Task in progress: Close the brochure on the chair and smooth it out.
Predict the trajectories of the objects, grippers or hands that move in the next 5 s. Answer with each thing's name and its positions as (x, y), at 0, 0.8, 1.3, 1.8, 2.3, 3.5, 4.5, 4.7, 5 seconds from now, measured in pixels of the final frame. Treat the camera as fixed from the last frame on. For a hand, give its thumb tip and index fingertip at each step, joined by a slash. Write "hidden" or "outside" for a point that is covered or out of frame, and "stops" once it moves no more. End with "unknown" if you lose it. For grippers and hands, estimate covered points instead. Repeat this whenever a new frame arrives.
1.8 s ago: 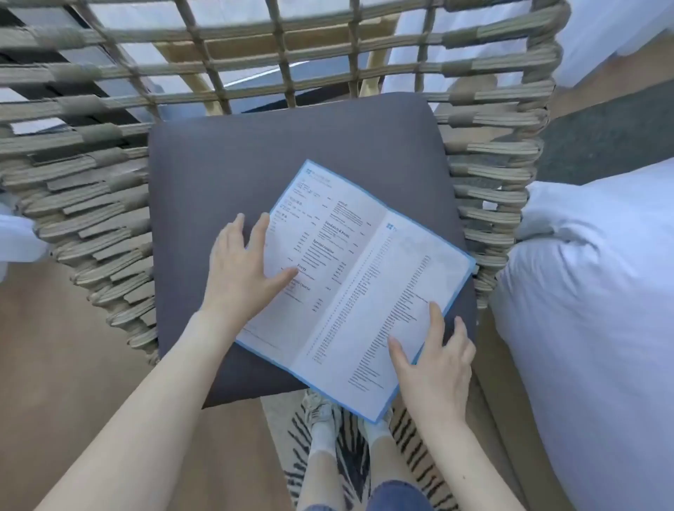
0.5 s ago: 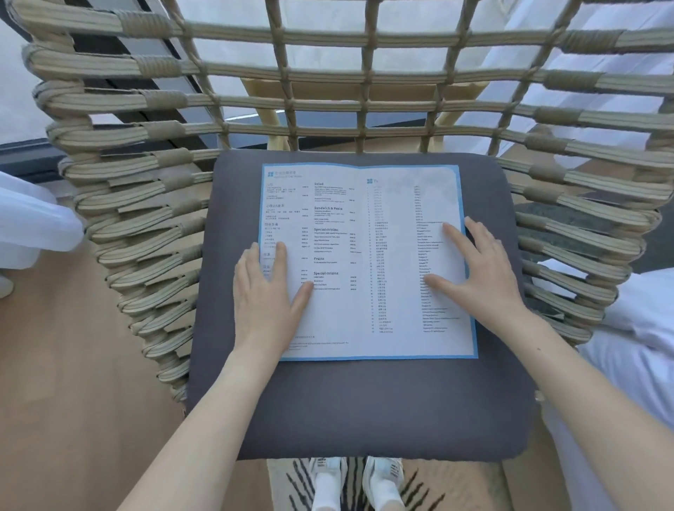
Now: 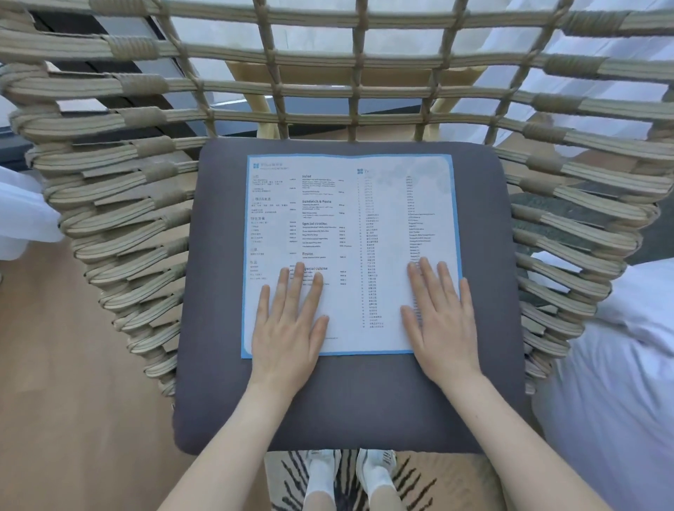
white brochure with blue border: (352, 253) (355, 256) (357, 252) (390, 258) (445, 262) (414, 251) (417, 252) (409, 250) (405, 246)
left hand: (321, 314)/(314, 277) (283, 326)/(251, 289) (283, 324)/(246, 277) (347, 331)/(315, 273) (420, 331)/(431, 269) (459, 352)/(443, 306) (398, 305)/(393, 261) (398, 303)/(388, 265) (392, 303)/(384, 266)
right hand: (410, 304)/(416, 266) (442, 340)/(473, 291) (441, 339)/(472, 292) (440, 338)/(472, 291) (465, 367)/(498, 322) (457, 377)/(503, 338) (447, 309)/(463, 266) (415, 295)/(426, 258) (408, 294)/(419, 258)

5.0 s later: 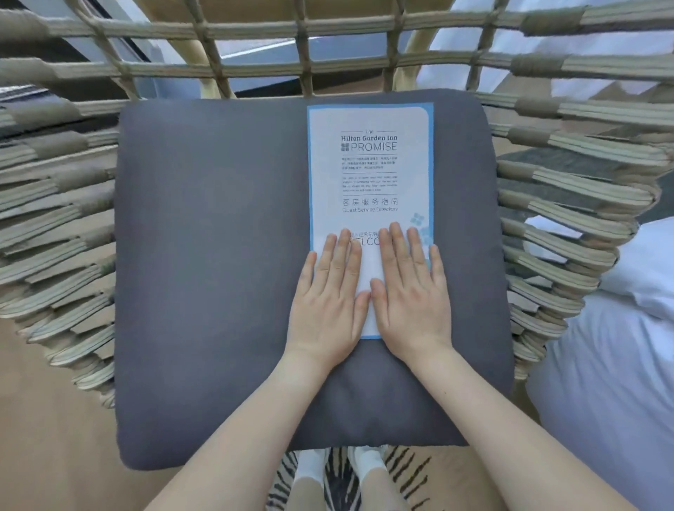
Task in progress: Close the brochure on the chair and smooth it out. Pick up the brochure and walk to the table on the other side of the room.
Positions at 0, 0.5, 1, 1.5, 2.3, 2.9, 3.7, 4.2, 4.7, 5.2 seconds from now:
white brochure with blue border: (373, 218) (360, 256) (366, 285) (366, 283) (367, 285) (362, 289) (367, 317) hidden hidden hidden
left hand: (361, 286)/(350, 244) (354, 327)/(339, 280) (344, 324)/(337, 268) (339, 217)/(331, 176) (321, 227)/(307, 182) (310, 301)/(279, 243) (321, 355)/(315, 290) unknown
right hand: (378, 275)/(390, 232) (387, 315)/(399, 269) (406, 308)/(418, 252) (355, 203)/(360, 161) (387, 211)/(400, 167) (422, 300)/(457, 239) (413, 338)/(430, 282) unknown

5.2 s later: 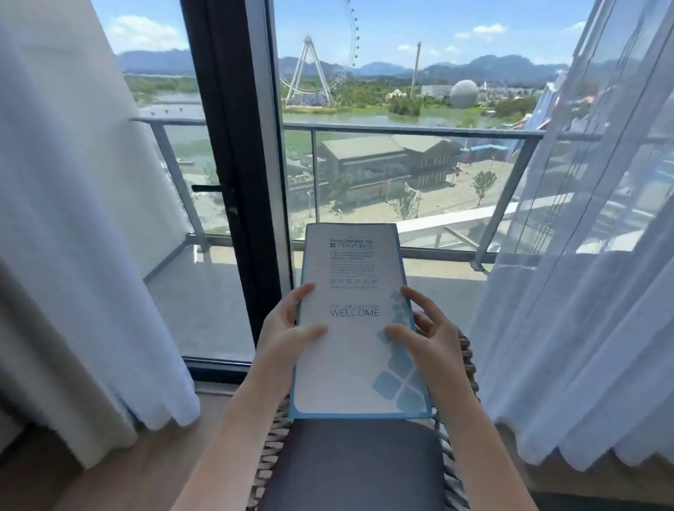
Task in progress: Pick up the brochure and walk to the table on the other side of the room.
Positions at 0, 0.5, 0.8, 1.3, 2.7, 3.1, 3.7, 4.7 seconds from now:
white brochure with blue border: (356, 314) (131, 366) outside outside hidden hidden hidden hidden
left hand: (325, 331)/(316, 288) (94, 405)/(62, 361) outside outside unknown
right hand: (387, 337)/(396, 290) (178, 369)/(176, 319) (25, 401)/(18, 348) outside unknown

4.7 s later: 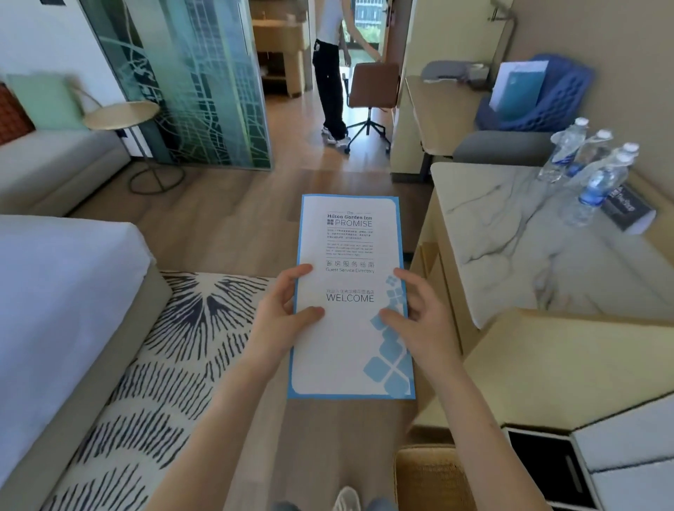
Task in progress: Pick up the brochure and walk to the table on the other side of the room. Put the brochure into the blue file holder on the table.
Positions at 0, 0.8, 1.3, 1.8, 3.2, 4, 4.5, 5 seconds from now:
white brochure with blue border: (351, 294) (373, 128) (396, 99) (426, 80) (520, 72) (520, 85) (517, 93) (516, 92)
left hand: (318, 311)/(311, 273) (356, 133)/(356, 115) (383, 101)/(384, 89) (413, 83)/(417, 70) (500, 77)/(513, 64) (502, 92)/(510, 80) (499, 104)/(510, 89) (499, 104)/(510, 87)
right hand: (381, 313)/(393, 274) (386, 139)/(395, 122) (406, 109)/(413, 94) (433, 89)/(441, 78) (517, 86)/(535, 71) (524, 101)/(536, 82) (518, 107)/(531, 91) (519, 106)/(533, 90)

